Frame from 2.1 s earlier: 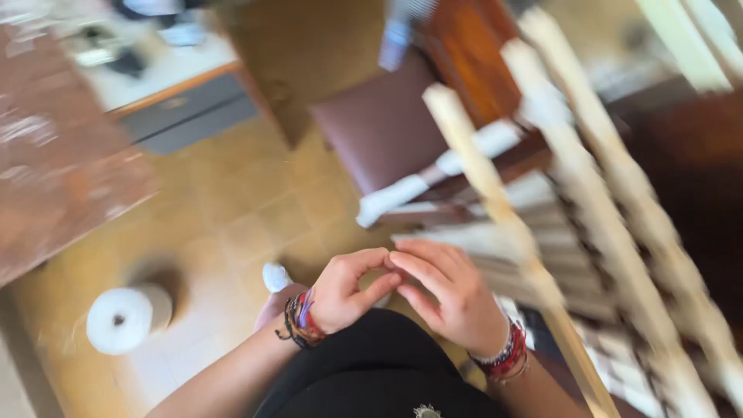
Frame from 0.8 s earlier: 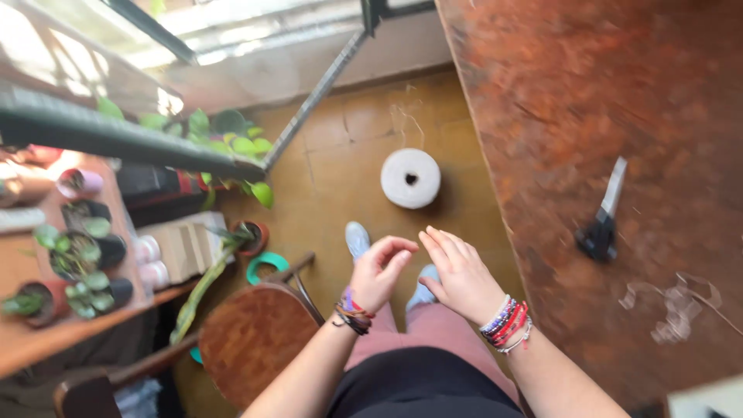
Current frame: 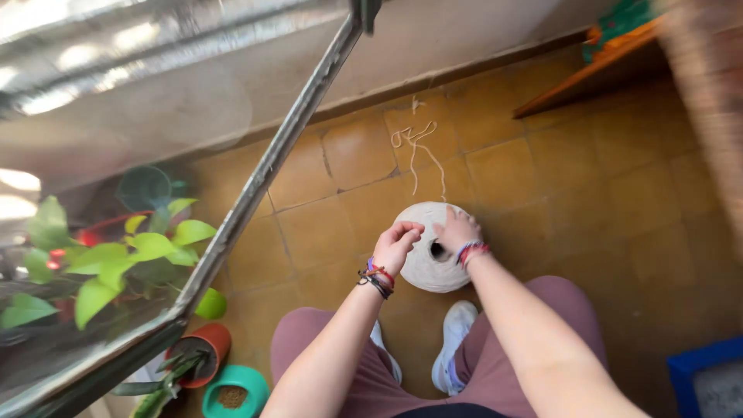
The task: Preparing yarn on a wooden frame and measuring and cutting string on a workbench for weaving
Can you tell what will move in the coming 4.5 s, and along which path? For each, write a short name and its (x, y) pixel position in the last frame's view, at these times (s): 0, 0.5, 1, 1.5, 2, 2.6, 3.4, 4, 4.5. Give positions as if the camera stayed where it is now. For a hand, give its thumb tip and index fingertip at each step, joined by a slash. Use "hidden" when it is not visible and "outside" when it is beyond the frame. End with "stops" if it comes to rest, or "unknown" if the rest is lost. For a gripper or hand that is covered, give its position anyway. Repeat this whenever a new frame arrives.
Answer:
white string: (416, 142) (414, 152) (456, 352) outside outside outside outside outside outside
left hand: (417, 229)/(421, 226) (402, 231)/(406, 226) (432, 235)/(446, 223) unknown
right hand: (434, 223)/(448, 205) (415, 211)/(410, 204) (503, 379)/(483, 375) unknown

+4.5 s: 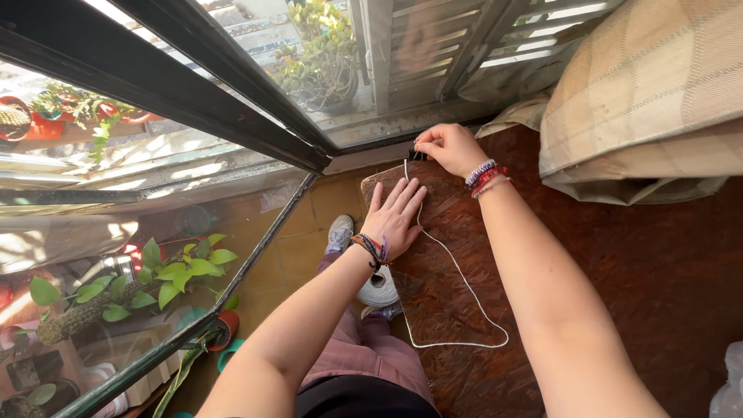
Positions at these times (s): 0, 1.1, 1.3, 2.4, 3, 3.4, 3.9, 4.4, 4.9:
white string: (469, 286) (463, 279) (464, 279) (454, 257) (483, 379) outside (468, 389) (460, 369) (474, 376)
left hand: (418, 227)/(422, 186) (419, 229)/(417, 184) (420, 227)/(418, 184) (436, 240)/(454, 201) (489, 340)/(502, 326) outside outside outside (372, 253)/(367, 260)
right hand: (420, 146)/(417, 143) (408, 147)/(417, 133) (407, 154)/(417, 137) (454, 264)/(458, 258) outside outside outside outside outside/(418, 399)

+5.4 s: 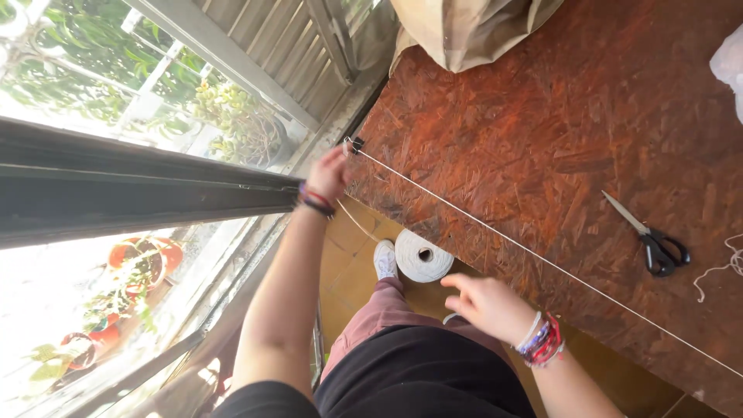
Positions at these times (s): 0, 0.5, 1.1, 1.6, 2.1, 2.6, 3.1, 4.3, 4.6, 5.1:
white string: (511, 240) (532, 254) (552, 300) (609, 300) (576, 288) (510, 254) (530, 255) (568, 269) (575, 281) (508, 260)
left hand: (347, 158)/(350, 150) (558, 317)/(571, 318) (549, 343)/(541, 339) (668, 405)/(653, 409) (624, 417)/(631, 407) (555, 337)/(553, 338) (363, 202)/(358, 215) (619, 366)/(616, 368) (643, 403)/(637, 401) (587, 359)/(567, 348)
right hand: (449, 298)/(443, 280) (555, 273)/(544, 259) (622, 339)/(609, 336) outside (738, 384)/(731, 387) (517, 354)/(516, 353) (475, 308)/(469, 290) outside outside (560, 352)/(552, 353)

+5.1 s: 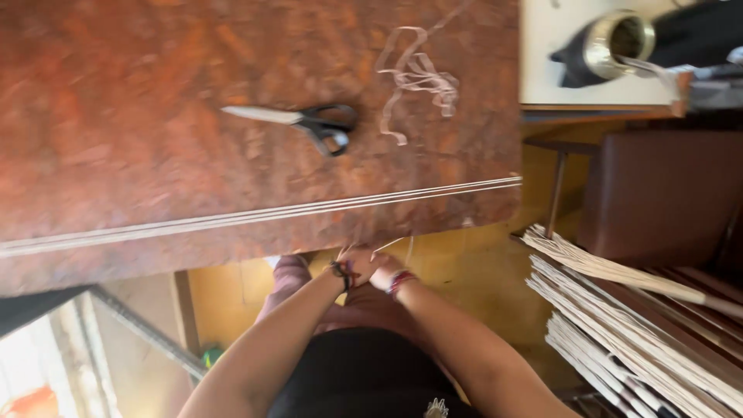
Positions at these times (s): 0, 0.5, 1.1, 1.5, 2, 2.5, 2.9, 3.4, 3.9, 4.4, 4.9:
white string: (273, 214) (265, 213) (190, 233) (97, 281) (266, 220) (286, 215) (251, 216) (240, 210) (73, 274) (210, 239) (290, 214)
left hand: (388, 254)/(377, 251) (195, 289)/(204, 296) outside (154, 320)/(152, 336) (373, 282)/(374, 275) (391, 255)/(384, 243) (290, 259)/(300, 263) (23, 282)/(30, 273) (78, 299)/(95, 291) (293, 306)/(301, 302) (393, 276)/(396, 263)
right hand: (384, 254)/(382, 257) (259, 315)/(261, 297) (152, 328)/(159, 309) (70, 298)/(96, 272) (511, 203)/(516, 203) (434, 229)/(430, 233) (293, 302)/(292, 292) (191, 309)/(188, 291) (33, 300)/(59, 285) (408, 228)/(414, 224) (506, 202)/(506, 204)

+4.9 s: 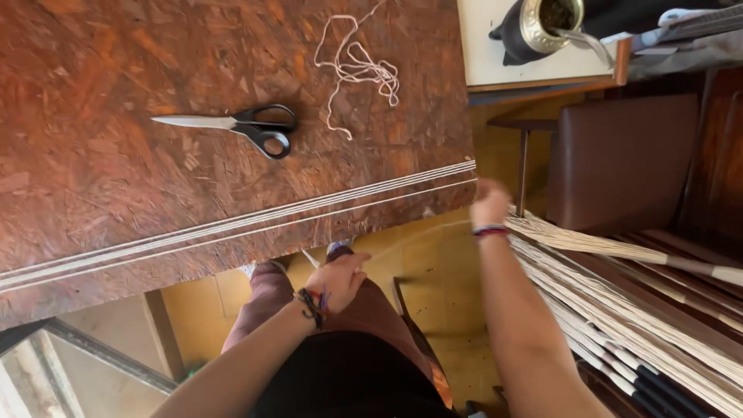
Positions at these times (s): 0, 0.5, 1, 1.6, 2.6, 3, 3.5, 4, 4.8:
white string: (255, 221) (220, 231) (217, 229) (68, 291) (258, 226) (242, 232) (222, 235) (179, 245) (174, 264)
left hand: (366, 272)/(369, 258) (306, 254)/(311, 261) (11, 328)/(19, 326) (40, 338)/(53, 330) (378, 275)/(382, 265) (361, 261)/(349, 247) (132, 305)/(137, 313) outside (261, 327)/(265, 321)
right hand: (474, 185)/(475, 187) (304, 285)/(302, 286) (146, 356)/(139, 334) outside (490, 171)/(492, 174) (355, 257)/(356, 260) (241, 320)/(239, 299) (52, 391)/(52, 367) (411, 222)/(417, 216)

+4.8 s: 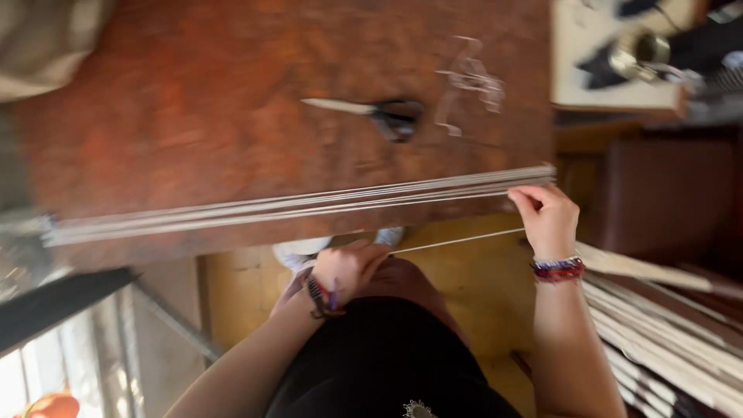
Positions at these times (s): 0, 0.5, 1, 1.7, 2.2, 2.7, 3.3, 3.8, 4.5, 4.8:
white string: (308, 203) (342, 198) (308, 202) (299, 200) (211, 232) (318, 197) (315, 204) (316, 200) (270, 207) (222, 223)
left hand: (387, 256)/(387, 254) (441, 248)/(443, 236) (370, 234)/(375, 246) (55, 243)/(63, 234) (228, 277)/(233, 271) (423, 241)/(424, 238) (430, 244)/(423, 230) (302, 242)/(308, 245) (58, 241)/(72, 239) (217, 256)/(223, 257)
right hand: (504, 193)/(511, 188) (529, 190)/(527, 191) (362, 272)/(362, 274) (211, 307)/(213, 292) (158, 249)/(167, 247) (533, 185)/(535, 184) (462, 216)/(458, 223) (334, 272)/(331, 259) (191, 282)/(188, 275) (152, 247)/(158, 240)

